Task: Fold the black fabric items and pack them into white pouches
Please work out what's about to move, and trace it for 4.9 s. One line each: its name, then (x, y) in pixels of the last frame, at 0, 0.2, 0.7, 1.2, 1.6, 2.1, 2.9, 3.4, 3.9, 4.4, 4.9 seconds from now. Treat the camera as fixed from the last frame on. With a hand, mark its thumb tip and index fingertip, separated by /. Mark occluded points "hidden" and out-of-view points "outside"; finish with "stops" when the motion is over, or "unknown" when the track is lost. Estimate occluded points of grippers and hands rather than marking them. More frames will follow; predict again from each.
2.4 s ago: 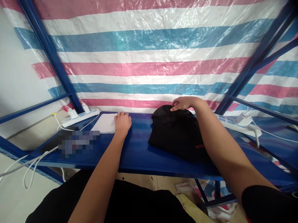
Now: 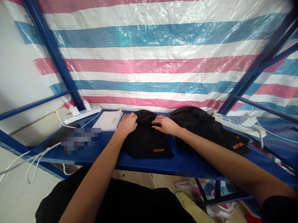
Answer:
black fabric hood with orange logo: (146, 135) (146, 135) (141, 132) (140, 129) (134, 134) (136, 135) (140, 132) (144, 130) (145, 128) (143, 127) (145, 126)
left hand: (136, 123)/(138, 119) (134, 121)/(136, 121) (149, 132)/(148, 130) (156, 137)/(160, 134) (121, 136)/(117, 140) (150, 159)/(145, 139) (141, 125)/(143, 119) (143, 128)/(143, 123) (150, 124)/(152, 118) (146, 133)/(144, 118) (145, 135)/(144, 127)
right hand: (153, 127)/(151, 124) (155, 125)/(151, 125) (157, 119)/(158, 116) (155, 116)/(156, 106) (133, 114)/(133, 111) (137, 118)/(136, 114) (151, 108)/(142, 118) (141, 121)/(143, 117) (144, 137)/(139, 116) (148, 140)/(142, 117) (148, 135)/(145, 122)

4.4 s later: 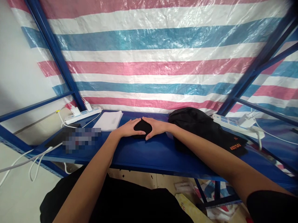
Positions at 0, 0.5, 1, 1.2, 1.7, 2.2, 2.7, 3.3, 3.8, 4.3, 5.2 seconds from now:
black fabric hood with orange logo: (142, 128) (144, 126) (142, 118) (142, 117) (138, 114) (147, 113) (148, 115) (144, 118) (143, 123) (147, 119) (145, 124)
translucent white pouch: (109, 120) (109, 120) (109, 120) (109, 120) (109, 120) (109, 120) (108, 120) (124, 112) (135, 107) (144, 103) (141, 108)
left hand: (145, 133)/(143, 119) (144, 135)/(143, 127) (141, 122)/(137, 116) (142, 120)/(137, 115) (139, 116)/(137, 113) (143, 124)/(143, 118) (116, 120)/(117, 122) (123, 117)/(123, 109) (135, 119)/(141, 108) (138, 122)/(146, 111) (139, 118)/(136, 114)
right hand: (147, 140)/(141, 118) (147, 136)/(144, 122) (146, 122)/(146, 118) (146, 119)/(146, 115) (143, 123)/(142, 108) (147, 116)/(149, 105) (146, 118)/(148, 108) (145, 123)/(141, 111) (140, 124)/(137, 118) (143, 119)/(146, 110) (141, 126)/(139, 112)

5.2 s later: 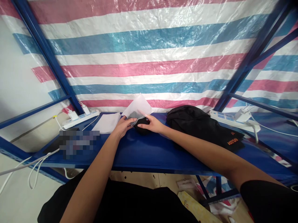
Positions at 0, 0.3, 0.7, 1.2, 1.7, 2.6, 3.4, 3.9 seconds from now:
black fabric hood with orange logo: (142, 125) (142, 120) (142, 118) (143, 115) (141, 115) (140, 117) (139, 118) (136, 120)
translucent white pouch: (137, 109) (132, 108) (133, 109) (135, 108) (132, 115) (136, 119) stops
left hand: (137, 119)/(133, 115) (135, 115)/(133, 112) (137, 117)/(134, 113) (141, 118)/(137, 113) (134, 116)/(130, 106) (137, 116)/(140, 114) (136, 114)/(137, 112) (135, 115)/(136, 113)
right hand: (139, 126)/(136, 112) (140, 119)/(140, 113) (141, 117)/(143, 111) (144, 113)/(148, 111) (143, 117)/(142, 112) (141, 119)/(143, 110) (140, 118)/(141, 115) (138, 122)/(136, 116)

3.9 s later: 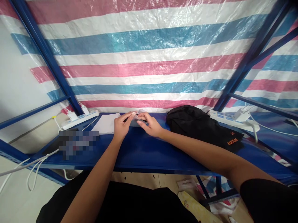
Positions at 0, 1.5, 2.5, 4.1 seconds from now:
translucent white pouch: (136, 120) (137, 119) (135, 122) (87, 123)
left hand: (134, 115)/(136, 113) (127, 114)/(125, 116) (130, 115)/(126, 114) (126, 123)/(126, 117)
right hand: (138, 123)/(135, 116) (145, 113)/(145, 114) (144, 119)/(144, 115) (104, 114)/(99, 111)

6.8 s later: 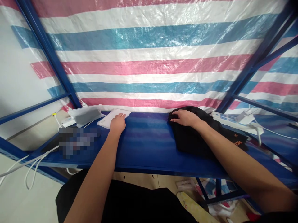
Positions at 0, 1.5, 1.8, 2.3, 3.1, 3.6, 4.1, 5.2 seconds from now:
black fabric hood with orange logo: hidden (145, 136) (146, 140) (148, 140) (149, 143) (150, 142) (146, 138) (141, 138)
left hand: (124, 120)/(126, 117) (129, 118)/(131, 117) (134, 125)/(135, 125) (141, 125)/(143, 121) (143, 126)/(143, 122) (143, 127)/(142, 120) (190, 165)/(186, 145) (126, 143)/(131, 141)

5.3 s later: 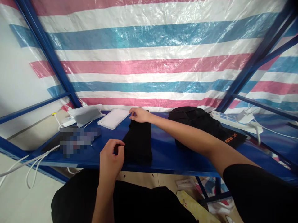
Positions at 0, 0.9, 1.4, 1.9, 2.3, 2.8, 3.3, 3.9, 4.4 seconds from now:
black fabric hood with orange logo: (139, 138) (145, 147) (146, 130) (148, 126) (148, 127) (146, 127) (148, 126) (146, 134) (146, 133)
left hand: (120, 146)/(125, 146) (150, 172)/(159, 155) (148, 126)/(147, 118) (149, 126)/(149, 120) (150, 128)/(148, 118) (145, 126)/(145, 119) (144, 125)/(145, 120) (143, 128)/(142, 116) (142, 125)/(143, 122)
right hand: (131, 117)/(130, 114) (143, 119)/(141, 114) (152, 114)/(145, 122) (147, 118)/(148, 116) (145, 130)/(142, 117) (147, 137)/(144, 117) (149, 120)/(147, 114) (148, 127)/(148, 125) (149, 124)/(149, 123)

